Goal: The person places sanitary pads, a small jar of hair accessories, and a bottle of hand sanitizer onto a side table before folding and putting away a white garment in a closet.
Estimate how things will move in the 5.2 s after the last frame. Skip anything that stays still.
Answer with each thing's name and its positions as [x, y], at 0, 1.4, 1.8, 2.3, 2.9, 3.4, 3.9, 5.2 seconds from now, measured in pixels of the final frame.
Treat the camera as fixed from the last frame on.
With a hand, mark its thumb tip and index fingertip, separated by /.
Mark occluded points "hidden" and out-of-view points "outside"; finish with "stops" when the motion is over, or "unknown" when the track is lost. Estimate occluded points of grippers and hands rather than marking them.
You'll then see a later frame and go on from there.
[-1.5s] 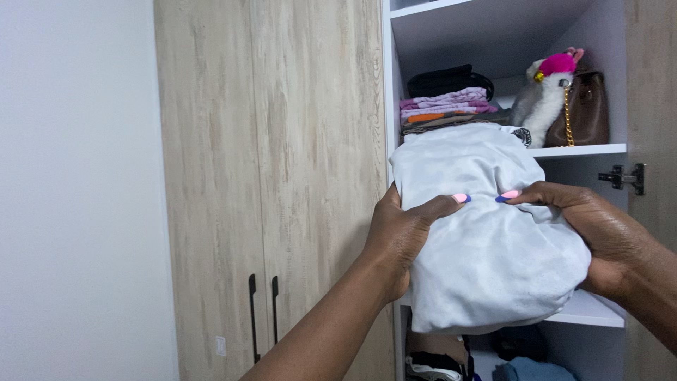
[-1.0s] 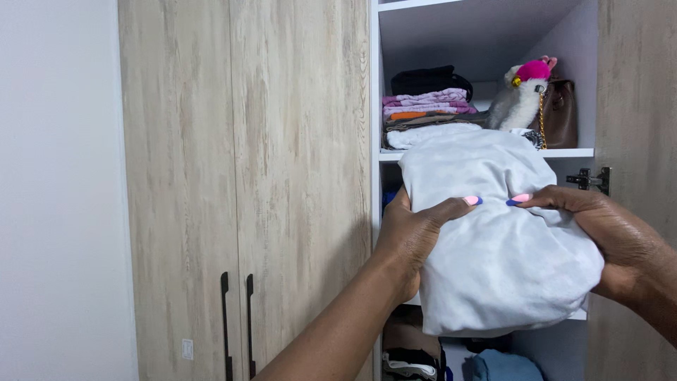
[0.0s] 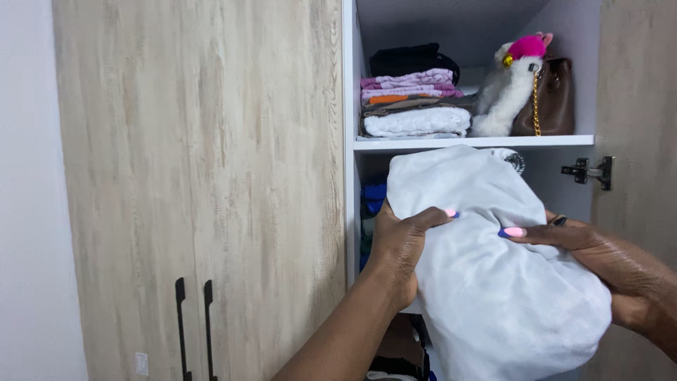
folded white garment: [497, 265] [529, 202] [518, 196] [499, 201] [503, 204] [497, 214] [492, 216] [502, 214]
left hand: [455, 218]/[429, 191] [485, 184]/[451, 177] [472, 186]/[445, 182] [456, 202]/[454, 205] [489, 193]/[465, 197] [488, 209]/[458, 203] [490, 217]/[462, 206] [512, 199]/[504, 197]
right hand: [516, 234]/[514, 237] [544, 181]/[544, 185] [535, 173]/[531, 179] [517, 180]/[513, 183] [530, 184]/[518, 186] [516, 198]/[514, 205] [481, 195]/[489, 193] [497, 227]/[506, 211]

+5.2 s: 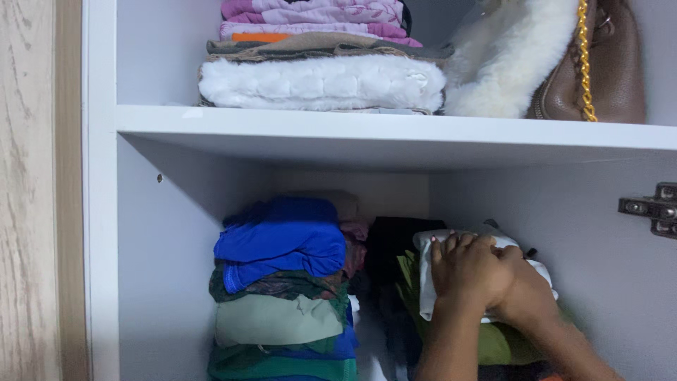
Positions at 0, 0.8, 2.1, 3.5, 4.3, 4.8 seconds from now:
folded white garment: [481, 270] [482, 286] [551, 307] [529, 301] [538, 304] [538, 304]
left hand: [510, 247]/[486, 239] [431, 297]/[427, 296] [512, 298]/[510, 312] [587, 335]/[579, 311] outside unknown
right hand: [471, 290]/[484, 260] [486, 296]/[482, 255] [602, 360]/[550, 286] [624, 349]/[615, 307] outside unknown

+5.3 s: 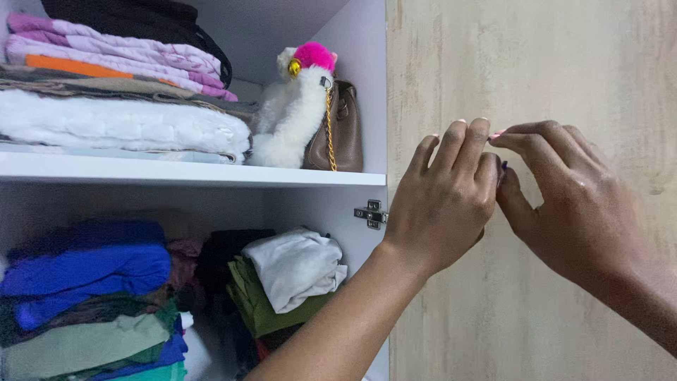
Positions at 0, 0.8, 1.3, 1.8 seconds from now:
left hand: [478, 176]/[477, 158] [610, 182]/[617, 171] outside outside
right hand: [503, 173]/[504, 144] [656, 175]/[659, 146] outside outside

